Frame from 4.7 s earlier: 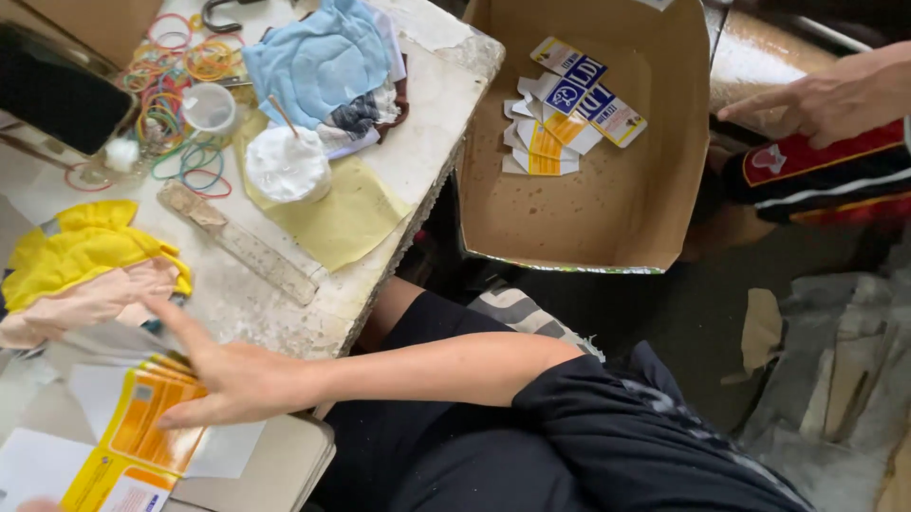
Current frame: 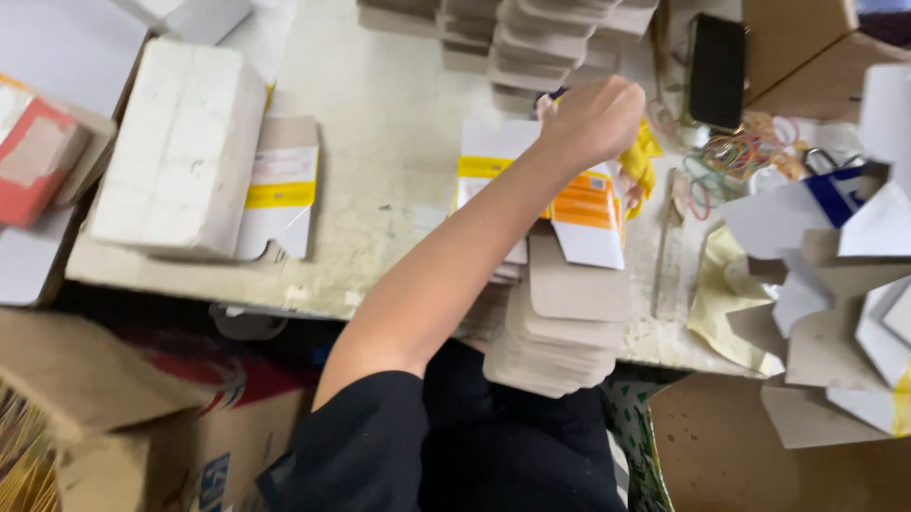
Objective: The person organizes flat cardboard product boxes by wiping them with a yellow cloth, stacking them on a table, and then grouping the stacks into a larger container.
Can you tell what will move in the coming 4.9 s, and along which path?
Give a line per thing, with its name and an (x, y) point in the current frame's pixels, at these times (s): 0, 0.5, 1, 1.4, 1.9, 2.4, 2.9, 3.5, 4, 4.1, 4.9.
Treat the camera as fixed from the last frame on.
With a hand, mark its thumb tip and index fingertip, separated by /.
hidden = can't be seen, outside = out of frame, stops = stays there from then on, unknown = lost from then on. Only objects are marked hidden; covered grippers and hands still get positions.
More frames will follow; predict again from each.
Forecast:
yellow and blue cloth: (633, 154) (661, 101) (456, 61) (513, 176) (435, 295) (437, 202) (409, 193) (381, 311) (468, 210) (474, 208) (361, 181)
flat LDI box with blue animal logo: hidden hidden hidden (479, 137) (498, 179) (510, 169) (500, 160) (502, 140) (250, 232) (267, 254) (494, 240)
flat LDI box with orange panel: hidden hidden hidden hidden hidden hidden hidden hidden (343, 406) (345, 403) (434, 379)
small bunch of flat LDI boxes: hidden hidden hidden (584, 173) (586, 169) (572, 156) (574, 144) (596, 135) (459, 352) (456, 356) (572, 331)
left hand: (628, 130)/(624, 116) (630, 112)/(631, 88) (347, 12)/(360, 36) (514, 191)/(493, 148) (453, 320)/(443, 280) (441, 218)/(423, 189) (451, 230)/(437, 201) (360, 309)/(378, 281) (440, 233)/(421, 172) (454, 213)/(438, 170) (403, 210)/(417, 192)

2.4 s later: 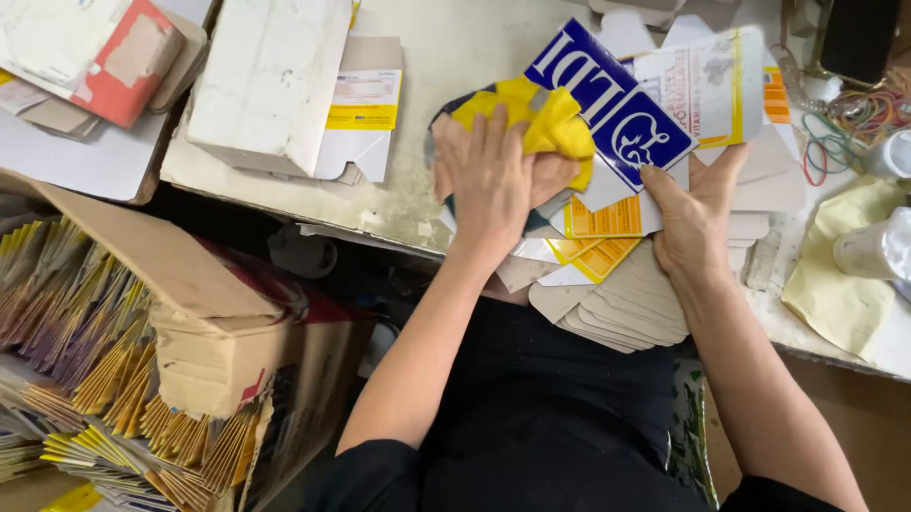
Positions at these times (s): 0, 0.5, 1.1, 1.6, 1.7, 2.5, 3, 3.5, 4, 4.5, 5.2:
yellow and blue cloth: (520, 142) (490, 128) (447, 250) (617, 133) (598, 140) (448, 104) (448, 104) (448, 104) (479, 113) (493, 119) (629, 316)
flat LDI box with blue animal logo: (601, 117) (592, 105) (605, 79) (338, 141) (347, 170) (588, 192) (405, 117) (500, 64) (563, 23) stops
flat LDI box with orange panel: hidden hidden hidden (411, 338) (409, 337) (497, 328) (504, 277) (538, 354) (593, 343) (570, 326) (586, 335)
small bunch of flat LDI boxes: (683, 107) (689, 93) (722, 83) (538, 303) (529, 307) (659, 300) (630, 193) (661, 242) (751, 279) (708, 260) (732, 247)
left hand: (521, 161)/(507, 125) (529, 175)/(519, 141) (430, 244)/(449, 218) (575, 157)/(576, 75) (573, 143)/(568, 87) (491, 143)/(502, 126) (373, 158)/(389, 143) (445, 74)/(475, 74) (470, 45)/(467, 23) (480, 140)/(466, 77) (607, 377)/(662, 349)
right hand: (644, 172)/(739, 108) (638, 162)/(734, 92) (695, 156)/(772, 92) (601, 197)/(664, 79) (548, 228)/(558, 145) (715, 225)/(789, 114) (692, 200)/(749, 117) (715, 271)/(776, 174) (817, 322)/(902, 255) (764, 293)/(848, 227) (763, 294)/(856, 230)

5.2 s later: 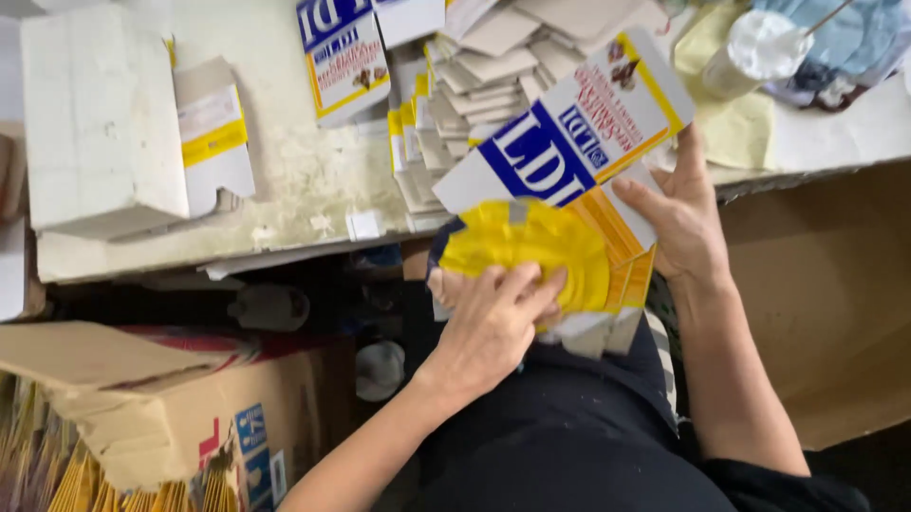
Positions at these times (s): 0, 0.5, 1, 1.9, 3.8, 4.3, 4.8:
yellow and blue cloth: (524, 259) (340, 245) (376, 286) (438, 356) (533, 376) (605, 373) (726, 392)
flat LDI box with orange panel: (490, 291) (494, 291) (453, 313) (497, 187) (652, 246) (775, 260) (660, 180)
small bunch of flat LDI boxes: (576, 164) (606, 148) (574, 131) (677, 58) outside outside outside
left hand: (526, 320)/(553, 273) (314, 285)/(315, 209) unknown
right hand: (612, 191)/(662, 107) (662, 150)/(722, 48) (611, 155)/(700, 41) (614, 169)/(775, 64) outside (905, 417)/outside (820, 343)/outside

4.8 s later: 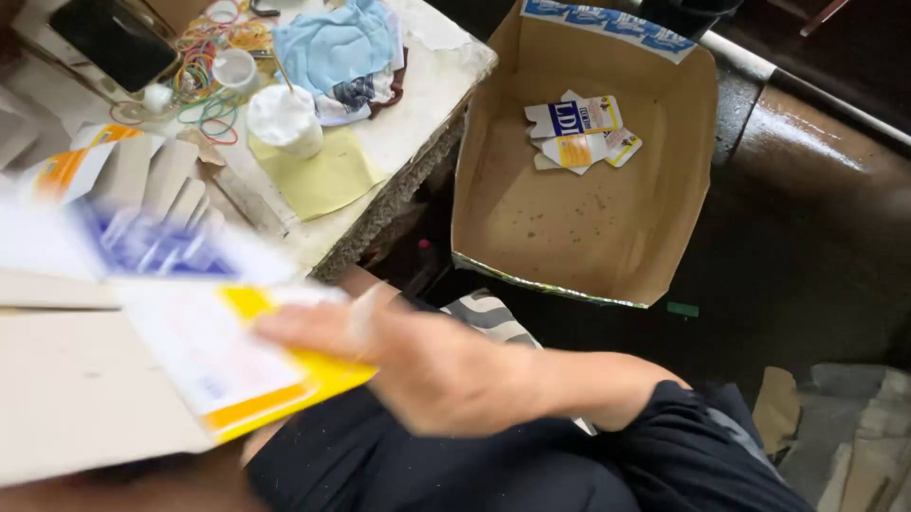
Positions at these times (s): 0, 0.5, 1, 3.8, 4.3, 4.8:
yellow and blue cloth: (444, 368) (560, 292) (513, 324) outside stops
flat LDI box with orange panel: (164, 341) (632, 71) (550, 188) hidden hidden hidden
right hand: (398, 327)/(355, 267) (665, 181)/(816, 119) (584, 212)/(633, 193) unknown

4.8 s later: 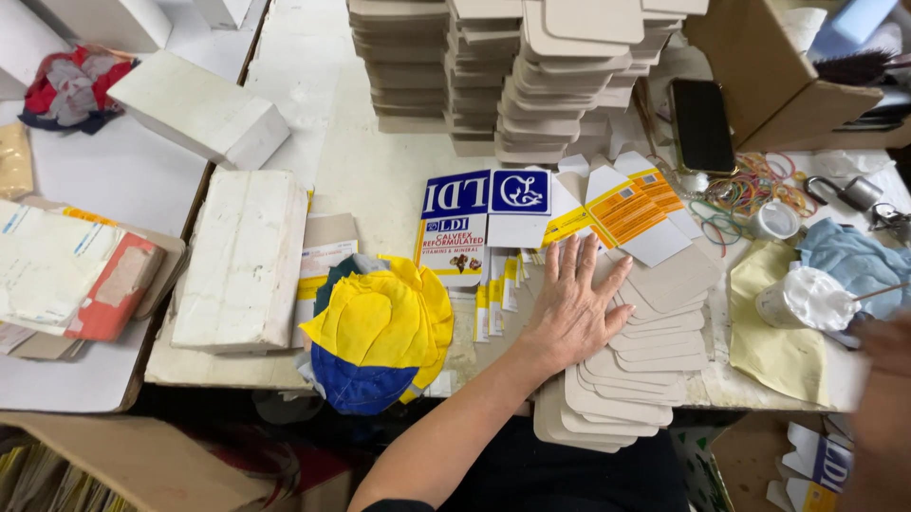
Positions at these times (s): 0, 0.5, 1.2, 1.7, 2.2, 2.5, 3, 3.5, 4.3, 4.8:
stack of flat product boxes: (609, 296) (609, 296) (609, 296) (614, 275) (603, 274) (613, 276) (605, 272) (617, 262) (655, 210) (646, 222)
flat LDI box with blue animal logo: (477, 219) (475, 210) (893, 431) (893, 431) hidden hidden hidden hidden hidden hidden
left hand: (630, 310)/(627, 259) (629, 302)/(620, 253) (640, 305)/(638, 257) (627, 311)/(631, 272) (582, 292)/(598, 250) (554, 274)/(497, 228) (551, 258)/(535, 230) (561, 284)/(538, 228) (593, 277)/(516, 150) (594, 277)/(497, 162)
right hand: (873, 329)/(851, 318) (539, 193)/(589, 127) unknown

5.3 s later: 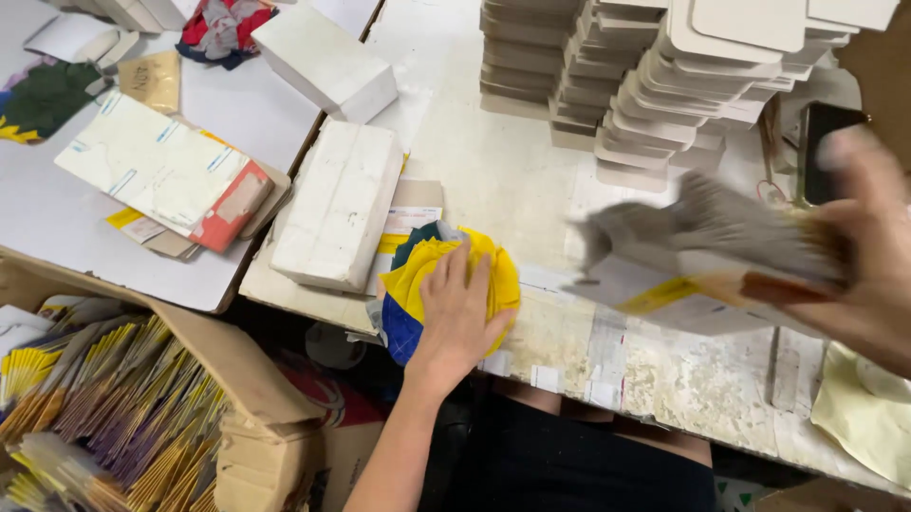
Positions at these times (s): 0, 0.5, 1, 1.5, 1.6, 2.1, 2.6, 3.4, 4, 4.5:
yellow and blue cloth: (444, 292) (435, 299) (432, 301) (426, 297) (425, 297) (425, 297) (420, 293) (426, 289) stops
stack of flat product boxes: (712, 263) (662, 266) (664, 263) (733, 271) (722, 271) (655, 318) stops
left hand: (523, 315)/(497, 248) (492, 298)/(488, 271) (493, 297)/(486, 270) (489, 294)/(484, 270) (490, 292)/(484, 270) (487, 291)/(480, 267) stops
right hand: (723, 276)/(785, 168) (697, 300)/(742, 171) (702, 289)/(745, 170) (803, 290)/(790, 293) (789, 292)/(789, 278) (690, 317)/(774, 280) (687, 311)/(777, 270) (689, 320)/(770, 281) (684, 322)/(757, 277) (684, 320)/(738, 270)

